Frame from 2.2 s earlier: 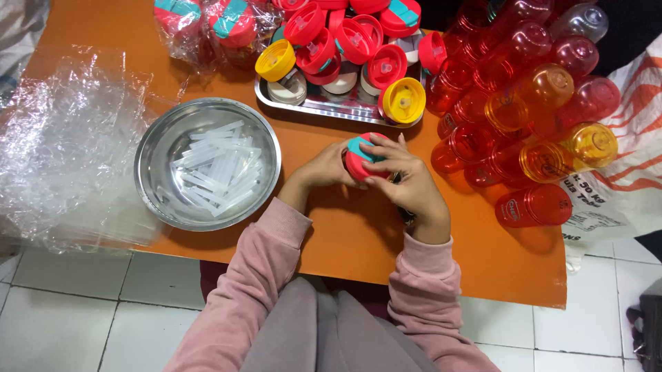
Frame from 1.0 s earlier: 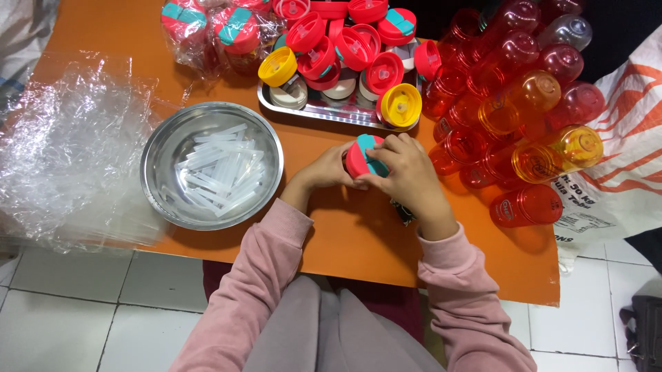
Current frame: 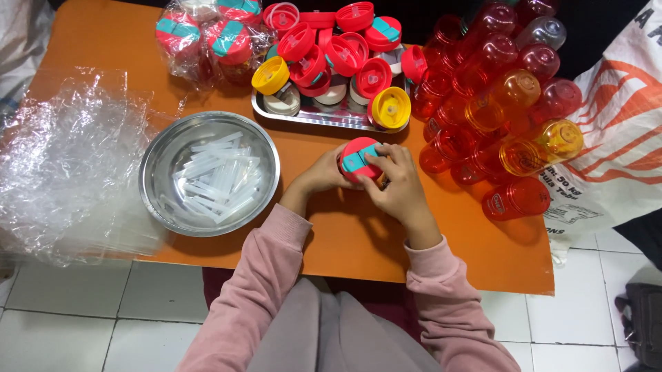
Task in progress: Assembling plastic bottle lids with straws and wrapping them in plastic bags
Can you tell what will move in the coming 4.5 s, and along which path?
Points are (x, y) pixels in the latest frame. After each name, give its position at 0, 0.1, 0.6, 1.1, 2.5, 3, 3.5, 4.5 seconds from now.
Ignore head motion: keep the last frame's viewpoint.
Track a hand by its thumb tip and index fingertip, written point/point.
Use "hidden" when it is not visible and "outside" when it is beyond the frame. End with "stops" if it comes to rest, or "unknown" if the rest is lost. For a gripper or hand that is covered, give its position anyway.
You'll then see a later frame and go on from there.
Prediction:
red bottle with red and teal lid: (361, 161) (362, 163) (360, 162) (356, 163) (347, 152) (344, 152) (342, 150) (351, 159)
left hand: (362, 191)/(364, 148) (364, 193)/(365, 148) (364, 192)/(365, 146) (363, 192)/(363, 151) (356, 178)/(354, 140) (353, 178)/(354, 139) (323, 219)/(323, 203) (82, 196)/(84, 185)
right hand: (358, 178)/(367, 159) (364, 180)/(365, 160) (358, 180)/(364, 163) (359, 188)/(359, 155) (332, 154)/(339, 135) (329, 157)/(338, 135) (310, 163)/(322, 131) (124, 196)/(118, 176)

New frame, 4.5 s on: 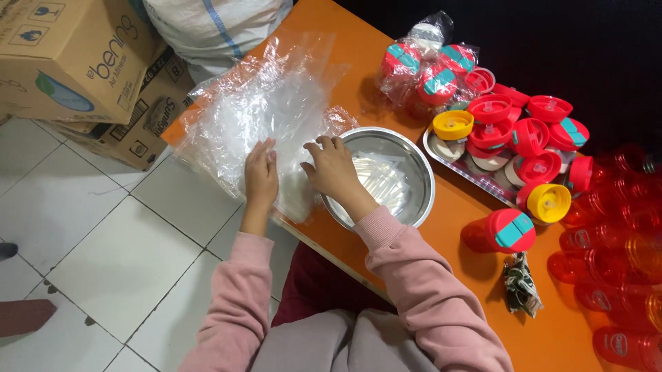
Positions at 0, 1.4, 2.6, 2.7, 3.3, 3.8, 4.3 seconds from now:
clear plastic bag: (300, 119) (389, 91) (435, 241) (433, 240) (434, 239) (468, 244) (500, 260)
left hand: (276, 151)/(275, 142) (288, 160)/(285, 156) (297, 146)/(310, 148) (293, 142)/(311, 144) (354, 181)/(355, 168) (445, 230)/(444, 212) (453, 249)/(444, 233)
right hand: (305, 166)/(307, 148) (400, 166)/(414, 127) (475, 256)/(482, 225) (473, 254)/(480, 224) (476, 252)/(483, 223) (516, 259)/(530, 235) (562, 270)/(622, 261)

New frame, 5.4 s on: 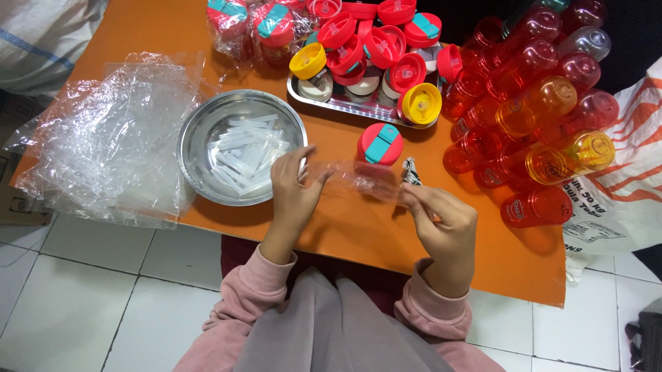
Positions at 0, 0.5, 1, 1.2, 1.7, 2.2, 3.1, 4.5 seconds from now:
red bottle with red and teal lid: (379, 150) (379, 150) (379, 150) (379, 150) (378, 145) (387, 144) (419, 156) (387, 175)
clear plastic bag: (357, 180) (377, 168) (336, 153) (336, 145) (333, 139) (329, 139) (349, 145) (362, 164)
left hand: (334, 171)/(314, 148) (399, 225)/(377, 177) (332, 161)/(336, 154) (327, 156)/(332, 148) (326, 153)/(330, 143) (324, 151)/(327, 142) (348, 161)/(349, 155) (366, 191)/(347, 151)
right hand: (404, 194)/(402, 189) (422, 175)/(434, 142) (421, 160)/(424, 139) (382, 169)/(396, 135) (353, 160)/(383, 133) (369, 172)/(388, 136) (442, 187)/(475, 140) (381, 208)/(410, 161)

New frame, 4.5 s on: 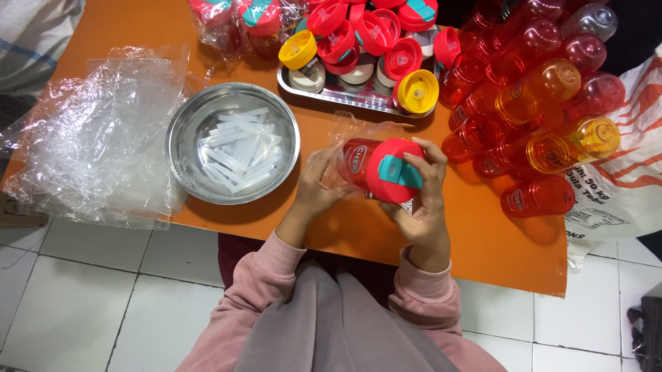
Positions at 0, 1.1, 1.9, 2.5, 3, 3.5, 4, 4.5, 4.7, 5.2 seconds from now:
red bottle with red and teal lid: (383, 168) (359, 146) (367, 128) (360, 131) (360, 133) (353, 133) (396, 132) (410, 131) (400, 136) (380, 133)
clear plastic bag: (357, 157) (359, 146) (365, 134) (357, 134) (357, 132) (341, 131) (401, 130) (416, 124) (404, 130) (375, 127)
left hand: (362, 186)/(341, 144) (374, 178)/(343, 130) (363, 158)/(361, 103) (355, 151)/(348, 104) (344, 137)/(351, 110) (320, 122)/(342, 115) (348, 135)/(363, 114) (357, 131)/(351, 125) (360, 155)/(359, 111) (370, 159)/(366, 113)
right hand: (376, 205)/(405, 155) (386, 176)/(425, 135) (380, 142)/(394, 110) (373, 142)/(384, 116) (367, 143)/(372, 125) (376, 146)/(389, 116) (403, 141)/(427, 110) (415, 138)/(449, 112) (397, 146)/(426, 115) (364, 153)/(396, 114)

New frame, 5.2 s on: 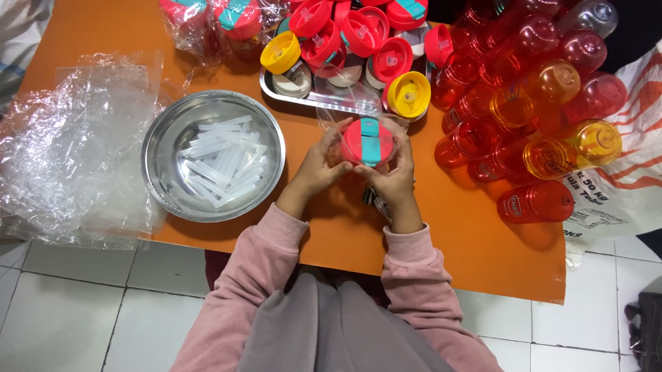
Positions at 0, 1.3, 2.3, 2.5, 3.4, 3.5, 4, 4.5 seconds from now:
red bottle with red and teal lid: (366, 145) (343, 137) (359, 147) (360, 147) (356, 143) (355, 143) (351, 147) (351, 150)
clear plastic bag: (361, 136) (334, 137) (360, 141) (365, 140) (364, 134) (366, 137) (356, 140) (356, 139)
left hand: (357, 170)/(352, 121) (327, 180)/(332, 143) (346, 141)/(336, 111) (347, 165)/(339, 110) (365, 174)/(337, 111) (366, 173)/(337, 109) (366, 182)/(335, 108) (360, 186)/(349, 117)
right hand: (350, 166)/(383, 123) (345, 174)/(355, 138) (392, 144)/(387, 133) (356, 177)/(385, 118) (353, 168)/(393, 116) (379, 163)/(418, 118) (361, 133)/(357, 135) (368, 142)/(349, 137)

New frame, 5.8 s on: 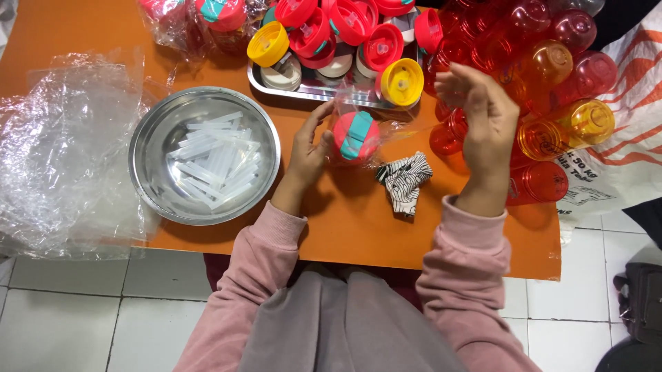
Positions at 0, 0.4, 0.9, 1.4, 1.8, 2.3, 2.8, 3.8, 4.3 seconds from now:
left hand: (329, 133)/(333, 103) (340, 132)/(333, 102) (330, 124)/(331, 125) (320, 122)/(317, 121) (318, 119)/(314, 122) (322, 125)/(315, 123) (317, 123)/(318, 119) (315, 123)/(322, 124) (328, 137)/(327, 129)
right hand: (476, 87)/(450, 70) (381, 150)/(394, 104) (397, 124)/(394, 122) (384, 127)/(389, 121) (391, 124)/(388, 122) (392, 131)/(398, 109) (407, 122)/(411, 122) (398, 126)/(393, 128) (395, 130)/(385, 132)

